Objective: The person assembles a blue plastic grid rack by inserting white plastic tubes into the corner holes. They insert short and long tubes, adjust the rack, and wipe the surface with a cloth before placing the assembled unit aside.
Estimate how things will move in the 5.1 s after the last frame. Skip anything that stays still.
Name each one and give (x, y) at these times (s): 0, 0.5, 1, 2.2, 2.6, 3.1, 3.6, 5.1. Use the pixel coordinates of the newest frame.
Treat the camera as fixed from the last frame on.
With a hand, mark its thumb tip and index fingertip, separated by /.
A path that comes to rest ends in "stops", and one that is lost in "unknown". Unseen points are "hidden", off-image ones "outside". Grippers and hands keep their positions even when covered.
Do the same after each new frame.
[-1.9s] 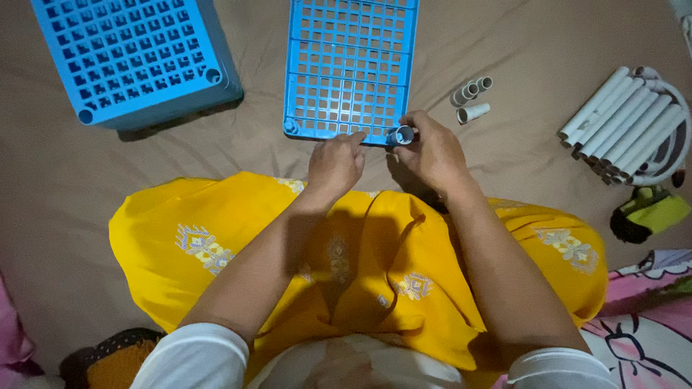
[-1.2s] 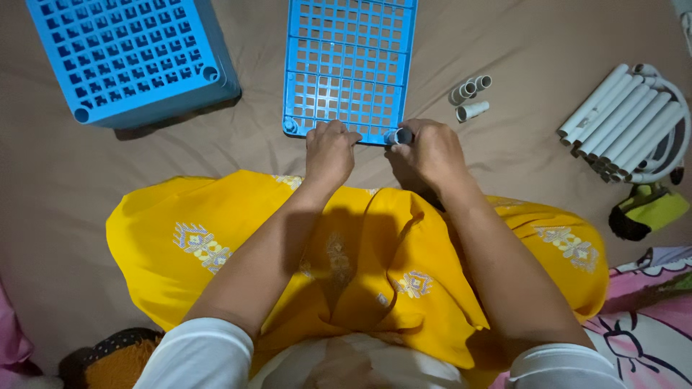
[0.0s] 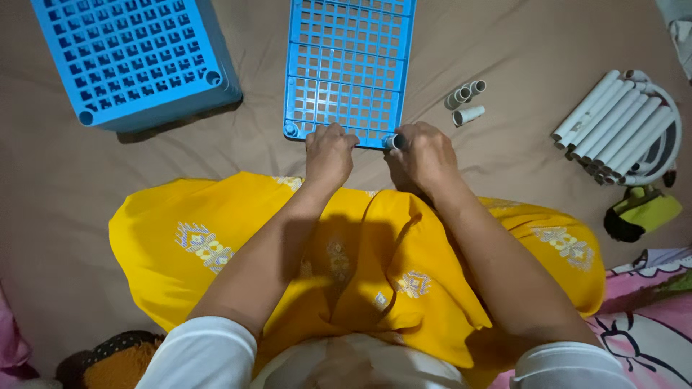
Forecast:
blue plastic grid shelf: (348, 66) (340, 55) (343, 60) (345, 57) (344, 57) (345, 53) (343, 52) (351, 48)
short gray plastic connector tube: (395, 142) (399, 128) (385, 140) (378, 141) (380, 141) (379, 142) (378, 142) (398, 132)
left hand: (348, 146)/(357, 142) (371, 150)/(354, 142) (362, 135)/(360, 131) (360, 139)/(354, 139) (359, 140)/(354, 141) (359, 140)/(355, 139) (358, 139)/(355, 140) (309, 119)/(306, 119)
right hand: (397, 150)/(398, 130) (394, 135)/(404, 118) (386, 149)/(393, 132) (382, 149)/(387, 134) (381, 151)/(390, 134) (380, 150)/(388, 131) (379, 149)/(387, 135) (449, 120)/(476, 114)

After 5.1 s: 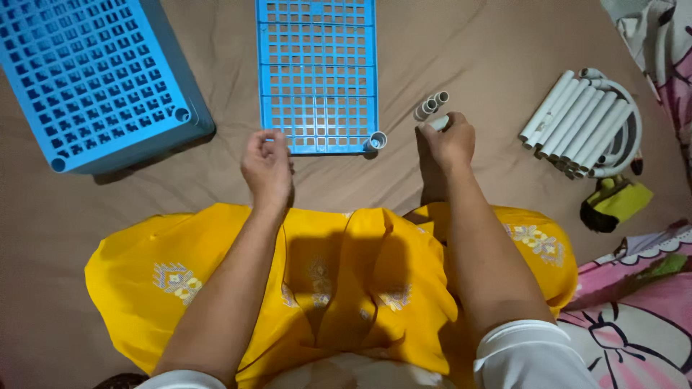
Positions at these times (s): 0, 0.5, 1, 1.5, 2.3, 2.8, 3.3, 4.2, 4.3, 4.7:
blue plastic grid shelf: (318, 65) (316, 65) (320, 68) (322, 67) (320, 61) (330, 64) (335, 65) (330, 63) (329, 63) (323, 64)
short gray plastic connector tube: (375, 142) (375, 142) (382, 142) (381, 143) (363, 156) (350, 166) stops
short gray plastic connector tube: (439, 123) (435, 117) (390, 141) (395, 137) (342, 145) (340, 155) (336, 156) (338, 151) (339, 151) (345, 149)
left hand: (282, 137)/(280, 136) (263, 138)/(251, 134) (266, 139)/(267, 138) (279, 125)/(275, 109) (312, 149)/(291, 112) (325, 157)/(309, 129) (322, 154)/(316, 137) (320, 153)/(314, 125) (317, 151)/(310, 123) (309, 145)/(298, 114)
right hand: (423, 127)/(448, 119) (420, 121)/(434, 104) (375, 153)/(382, 135) (392, 145)/(396, 120) (350, 155)/(351, 131) (350, 163)/(351, 142) (348, 161)/(346, 138) (352, 159)/(353, 137) (353, 160)/(354, 137) (357, 159)/(361, 138)

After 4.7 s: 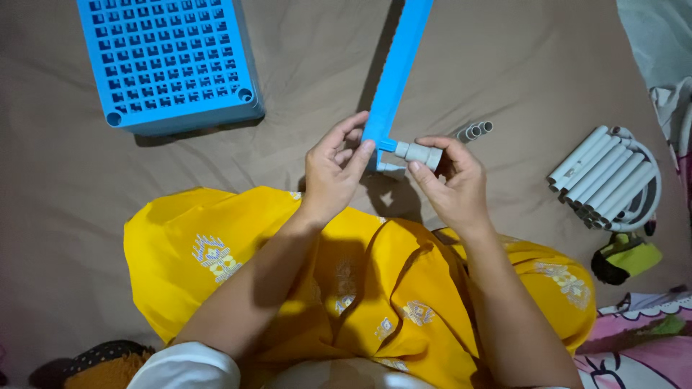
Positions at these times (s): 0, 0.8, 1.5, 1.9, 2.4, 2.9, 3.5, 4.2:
blue plastic grid shelf: (399, 69) (409, 46) (461, 39) (473, 53) (424, 71) (396, 53) (363, 80) (388, 89)
short gray plastic connector tube: (390, 168) (425, 176) (303, 74) (240, 52) outside hidden hidden hidden
short gray plastic connector tube: (418, 153) (454, 136) (480, 124) (468, 146) (453, 172) (439, 197) (457, 166) (411, 144)
left hand: (371, 144)/(366, 112) (325, 140)/(318, 113) (374, 155)/(358, 132) (349, 87)/(355, 84) (291, 37)/(305, 38) (375, 150)/(367, 123) (328, 142)/(315, 132) (338, 147)/(346, 144)
right hand: (414, 166)/(421, 146) (484, 109)/(469, 119) (499, 86)/(495, 93) (456, 122)/(451, 123) (616, 187)/(568, 178) (451, 169)/(452, 165) (459, 158)/(458, 159) (410, 152)/(424, 135)

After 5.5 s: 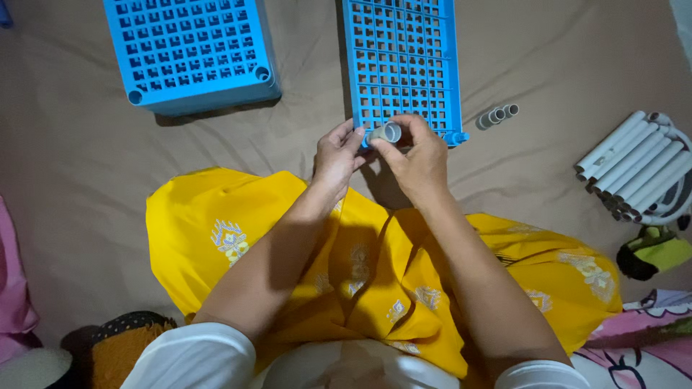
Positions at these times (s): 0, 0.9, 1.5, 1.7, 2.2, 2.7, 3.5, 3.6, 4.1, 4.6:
blue plastic grid shelf: (402, 61) (383, 64) (369, 63) (372, 64) (368, 64) (369, 63) (370, 24) (365, 22) (379, 39) (387, 50)
short gray plastic connector tube: (385, 134) (406, 121) (430, 132) (425, 135) (421, 137) (421, 138) (411, 154) (411, 154) (440, 138) (444, 136)
short gray plastic connector tube: (491, 118) (491, 118) (491, 118) (491, 118) (491, 118) (491, 118) (482, 136) (479, 134) (505, 112) (468, 122)
left hand: (359, 130)/(364, 121) (330, 128)/(331, 117) (370, 152)/(384, 137) (369, 147)/(380, 140) (365, 148)/(378, 141) (369, 149)/(377, 143) (318, 142)/(287, 123) (317, 143)/(289, 130) (324, 130)/(327, 136) (343, 143)/(347, 136)
right hand: (375, 142)/(390, 120) (404, 133)/(411, 105) (430, 145)/(432, 119) (429, 146)/(427, 122) (423, 148)/(427, 125) (421, 149)/(428, 129) (473, 143)/(486, 125) (475, 143)/(485, 128) (502, 115)/(518, 110) (460, 123)/(479, 109)

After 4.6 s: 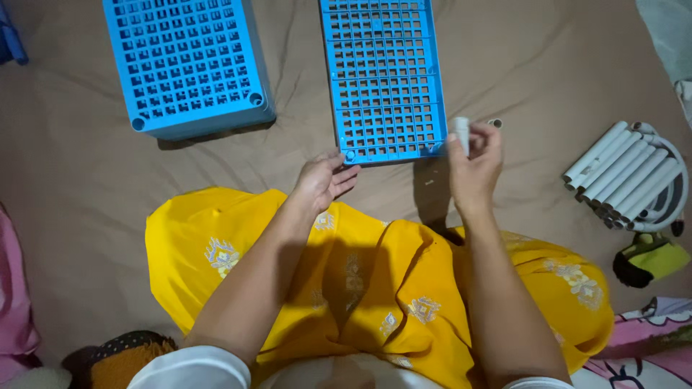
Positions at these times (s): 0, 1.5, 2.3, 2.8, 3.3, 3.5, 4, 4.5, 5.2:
blue plastic grid shelf: (383, 67) (385, 79) (390, 79) (388, 76) (389, 73) (387, 72) (382, 66) (371, 68) (348, 73)
short gray plastic connector tube: (441, 148) hidden (436, 164) (431, 163) (429, 160) (429, 160) (435, 152) (424, 147) (401, 152)
short gray plastic connector tube: (461, 135) (396, 143) (395, 145) (390, 142) (385, 144) (384, 144) (374, 132) (348, 120) (302, 99)
left hand: (342, 157)/(346, 149) (365, 150)/(360, 135) (367, 155)/(365, 136) (363, 154)/(361, 135) (360, 154)/(358, 136) (359, 154)/(358, 136) (347, 144)/(343, 127) (332, 140)/(313, 106) (363, 144)/(344, 126)
right hand: (454, 136)/(473, 122) (403, 153)/(415, 124) (407, 156)/(412, 129) (399, 154)/(407, 125) (391, 157)/(399, 131) (392, 157)/(399, 132) (406, 158)/(425, 106) (422, 152)/(428, 134) (400, 164)/(403, 139)

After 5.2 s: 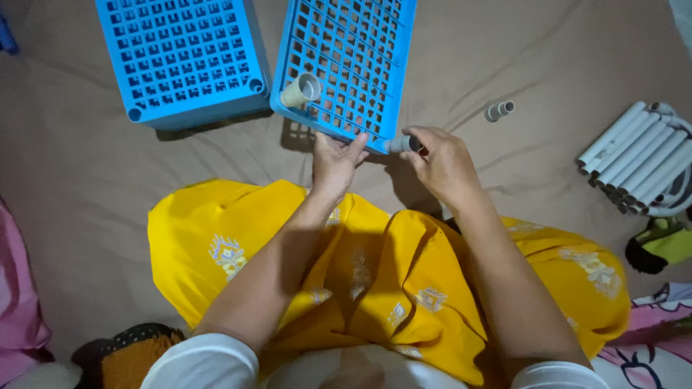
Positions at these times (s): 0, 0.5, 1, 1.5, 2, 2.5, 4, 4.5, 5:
blue plastic grid shelf: (348, 63) (349, 64) (393, 36) (483, 56) (453, 51) (417, 66) (380, 46) (392, 70) (372, 86)
short gray plastic connector tube: hidden hidden hidden outside outside (668, 56) (435, 165) (459, 159) (428, 158)
short gray plastic connector tube: (404, 144) (398, 148) (407, 168) (383, 179) (242, 91) (186, 31) hidden hidden hidden
short gray plastic connector tube: (301, 91) (305, 90) (277, 93) (298, 54) outside hidden hidden hidden hidden
left hand: (365, 137)/(344, 118) (360, 139)/(341, 116) (360, 151)/(339, 111) (348, 144)/(353, 117) (375, 109)/(371, 108) (330, 96)/(329, 92) (329, 150)/(330, 146) (349, 157)/(351, 154) (320, 145)/(320, 143)
right hand: (403, 156)/(406, 130) (397, 158)/(404, 137) (472, 107)/(465, 98) (545, 79)/(538, 66) (426, 110)/(431, 101) (528, 167)/(516, 159) (397, 166)/(384, 168) (378, 177)/(382, 157) (418, 161)/(427, 134)

